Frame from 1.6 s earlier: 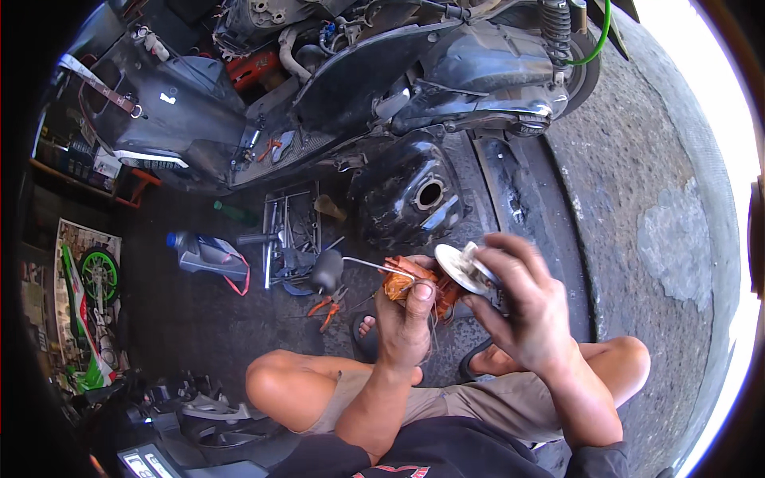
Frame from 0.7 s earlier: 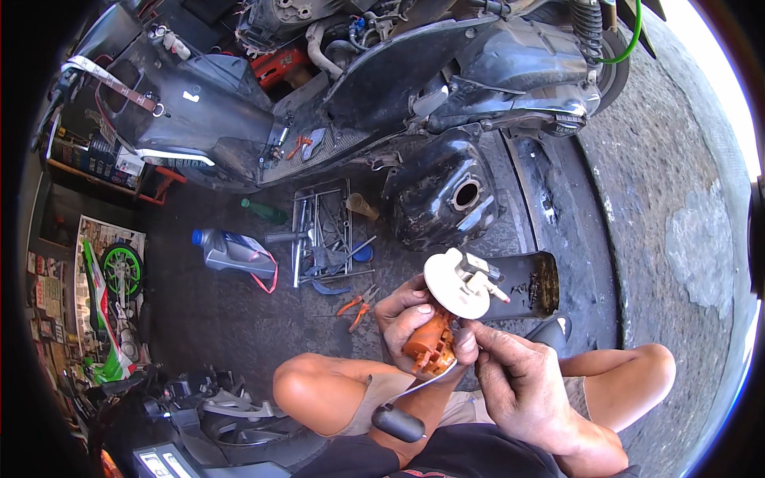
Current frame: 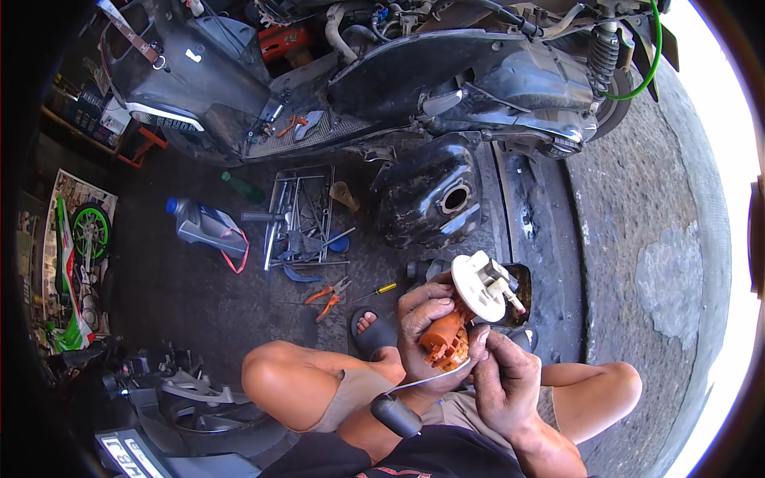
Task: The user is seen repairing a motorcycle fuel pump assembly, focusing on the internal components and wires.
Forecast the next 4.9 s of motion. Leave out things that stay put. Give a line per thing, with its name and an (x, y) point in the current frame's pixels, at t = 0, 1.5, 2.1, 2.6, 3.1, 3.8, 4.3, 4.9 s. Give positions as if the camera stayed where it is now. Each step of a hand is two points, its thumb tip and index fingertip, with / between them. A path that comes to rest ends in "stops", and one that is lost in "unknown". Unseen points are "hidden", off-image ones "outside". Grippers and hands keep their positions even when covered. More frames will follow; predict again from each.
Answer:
orange fuel pump housing with white flange: (473, 295) (458, 271) (464, 299) (463, 333) (463, 357) stops
orange pump cover with float arm: (445, 343) (422, 290) (424, 283) (451, 289) (463, 298) (471, 308) stops
small thin screwdriver: hidden (488, 314) (476, 334) (479, 340) hidden hidden hidden hidden
left hand: (489, 330)/(446, 303) (462, 290)/(436, 271) (393, 274)/(442, 265) (417, 265)/(465, 280) (438, 273)/(477, 292) (449, 288)/(486, 305) stops
right hand: (483, 345)/(469, 341) (501, 344)/(499, 320) (487, 349)/(472, 318) (490, 354)/(473, 319) (506, 368)/(480, 337) (512, 371)/(477, 338) (512, 368)/(476, 333) (507, 370)/(470, 338)

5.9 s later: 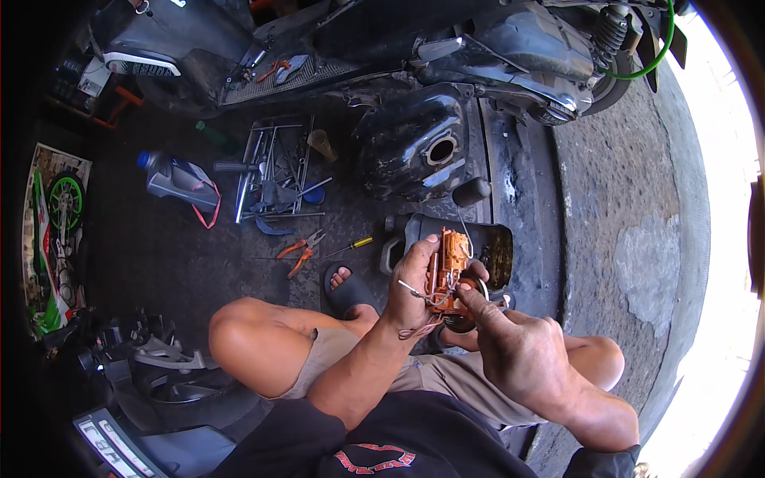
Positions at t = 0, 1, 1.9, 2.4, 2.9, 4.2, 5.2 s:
orange fuel pump housing with white flange: (455, 308) (458, 309) (459, 317) (459, 320) (461, 323) (464, 311) (465, 301)
orange pump cover with float arm: (452, 253) (452, 252) (464, 262) (469, 266) (476, 270) (463, 258) (462, 253)
left hand: (419, 234)/(463, 246) (421, 232)/(462, 248) (440, 240)/(478, 260) (446, 243)/(482, 264) (454, 246)/(488, 272) (442, 239)/(472, 255) (457, 246)/(470, 251)
right hand: (488, 335)/(470, 290) (495, 336)/(473, 292) (496, 344)/(474, 296) (490, 347)/(476, 301) (494, 342)/(476, 302) (490, 329)/(479, 292) (473, 329)/(486, 287)

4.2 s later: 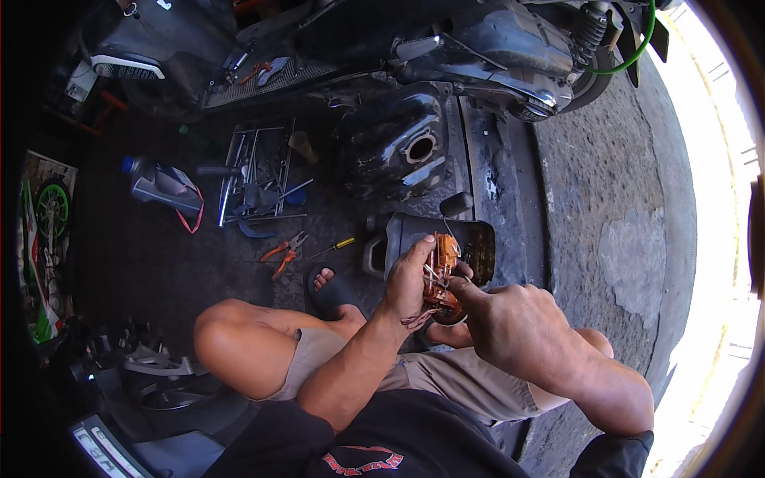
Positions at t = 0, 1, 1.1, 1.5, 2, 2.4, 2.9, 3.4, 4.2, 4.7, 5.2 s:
orange fuel pump housing with white flange: (447, 306) (447, 296) (448, 297) (443, 291) (445, 289) (446, 291) (449, 264) (454, 274) (484, 259) (506, 258) (521, 253)
orange pump cover with float arm: (443, 253) (442, 248) (442, 247) (432, 245) (433, 244) (435, 241) (424, 228) (432, 230) (409, 213) (429, 260) (428, 263)
small thin screwdriver: hidden hidden hidden hidden hidden hidden hidden (493, 244) (530, 246) (558, 244) (571, 245)
metal pump motor with white end: hidden hidden hidden hidden hidden hidden hidden hidden (473, 264) (498, 268) (515, 259)
left hand: (422, 236)/(453, 250) (437, 241)/(451, 247) (435, 240)/(449, 246) (425, 236)/(444, 246) (430, 237)/(444, 244) (435, 237)/(447, 244) (424, 229)/(441, 226) (433, 233)/(441, 215) (377, 194)/(411, 205) (440, 265)/(424, 256) (439, 260)/(431, 266)
right hand: (473, 323)/(461, 286) (456, 323)/(468, 282) (457, 327)/(466, 281) (453, 328)/(459, 274) (470, 315)/(458, 276) (462, 321)/(470, 289) (483, 261)/(485, 256) (465, 255)/(458, 243) (504, 262)/(494, 241) (532, 266)/(522, 237) (544, 263)/(531, 238)

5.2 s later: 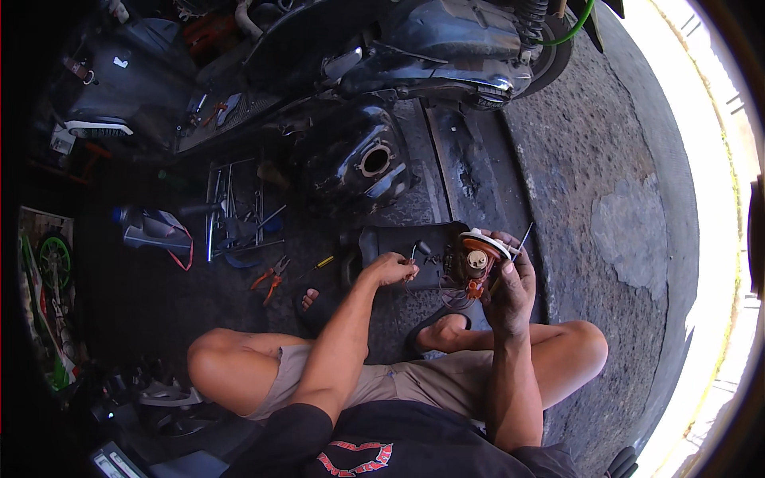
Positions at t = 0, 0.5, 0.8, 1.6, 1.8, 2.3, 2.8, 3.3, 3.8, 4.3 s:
orange fuel pump housing with white flange: (483, 253) (463, 259) (441, 264) (368, 232) (355, 235) (384, 246) (400, 266) (403, 270) stops
small thin screwdriver: (522, 243) (502, 241) (478, 239) (383, 272) (367, 277) (337, 286) stops
metal pump motor with white end: (477, 261) (457, 273) (436, 285) (384, 240) (376, 235) (413, 246) hidden hidden hidden hidden
left hand: (418, 266)/(412, 273) (422, 237)/(435, 251) (401, 232)/(450, 245) (335, 221)/(369, 221) (328, 222)/(357, 217) (378, 226)/(378, 224) (382, 231)/(394, 232) (393, 237)/(394, 240) (399, 239)/(397, 245) (398, 240)/(397, 246)
right hand: (507, 262)/(494, 235) (489, 261)/(473, 234) (469, 267)/(450, 239) (372, 323)/(372, 314) (345, 314)/(342, 299) (432, 245)/(441, 253) (411, 268)/(430, 265) (413, 267)/(431, 274) (422, 261)/(432, 274) (425, 263)/(432, 272)

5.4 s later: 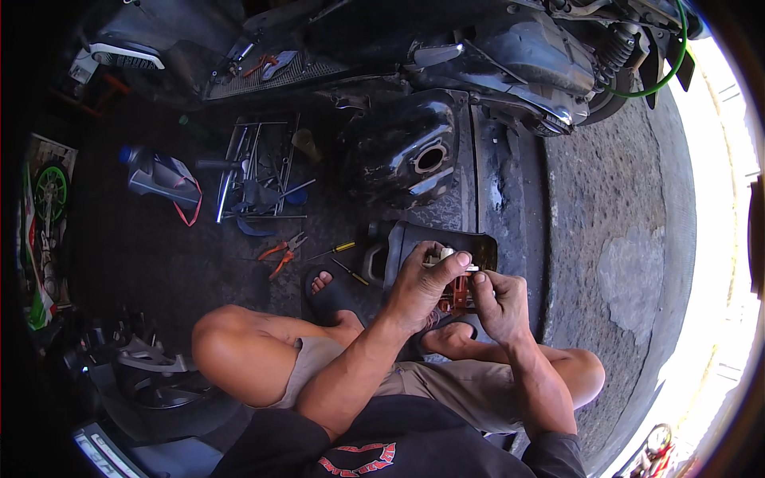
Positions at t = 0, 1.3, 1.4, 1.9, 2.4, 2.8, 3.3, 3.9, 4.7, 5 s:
orange fuel pump housing with white flange: (455, 287) (452, 284) (454, 283) (454, 285) (445, 280) (413, 245) (433, 257) (462, 272) hidden hidden
metal pump motor with white end: hidden (476, 292) (476, 291) (475, 279) (470, 274) (486, 273) (510, 270) (526, 276) (506, 278) (486, 283)
left hand: (461, 253)/(451, 256) (448, 244)/(454, 253) (445, 240)/(460, 255) (455, 248)/(460, 260) (450, 244)/(446, 253) (422, 217)/(438, 235) (430, 219)/(445, 238) (457, 243)/(464, 262) (469, 291)/(475, 285) (459, 294)/(463, 290)
right hand: (476, 275)/(475, 290) (494, 273)/(495, 291) (492, 271)/(494, 290) (492, 252)/(476, 262) (486, 250)/(464, 260) (451, 254)/(449, 255) (500, 262)/(500, 254) (544, 258)/(525, 263) (510, 267)/(498, 268) (498, 265)/(482, 272)

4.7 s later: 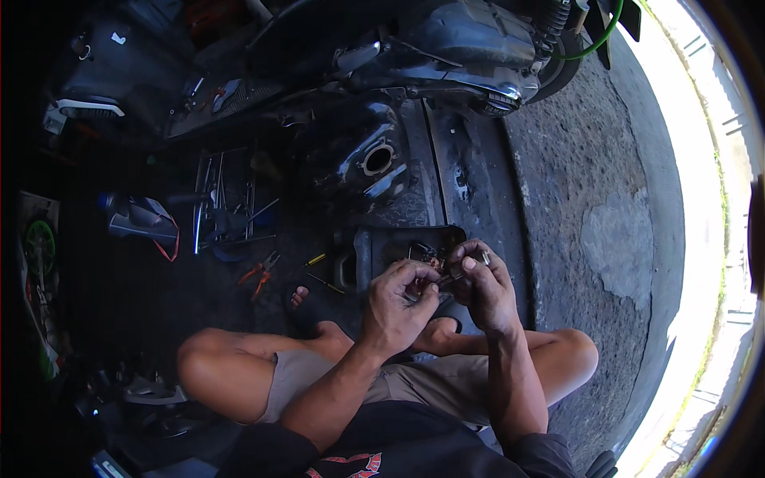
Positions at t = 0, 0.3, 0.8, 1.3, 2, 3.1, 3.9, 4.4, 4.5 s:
metal pump motor with white end: (465, 265) (445, 274) (407, 286) (369, 281) (403, 272) hidden (403, 285) (405, 309) hidden
silver cylindrical pump motor: (196, 87) (196, 87) (196, 87) (196, 87) (196, 87) (201, 77) (250, 77) (293, 133) (305, 148)
left hand: (429, 285)/(434, 278) (421, 290)/(424, 285) (378, 301)/(379, 301) (347, 308)/(349, 303) (385, 294)/(388, 282) (358, 279)/(353, 283) (395, 303)/(386, 303) (407, 314)/(396, 309) (399, 311)/(388, 304)
right hand: (466, 254)/(455, 257) (453, 254)/(438, 264) (466, 242)/(440, 252) (432, 219)/(428, 208) (265, 102)/(266, 100) (214, 80)/(207, 83) (253, 87)/(260, 80) (252, 93)/(262, 86) (249, 95)/(260, 88)

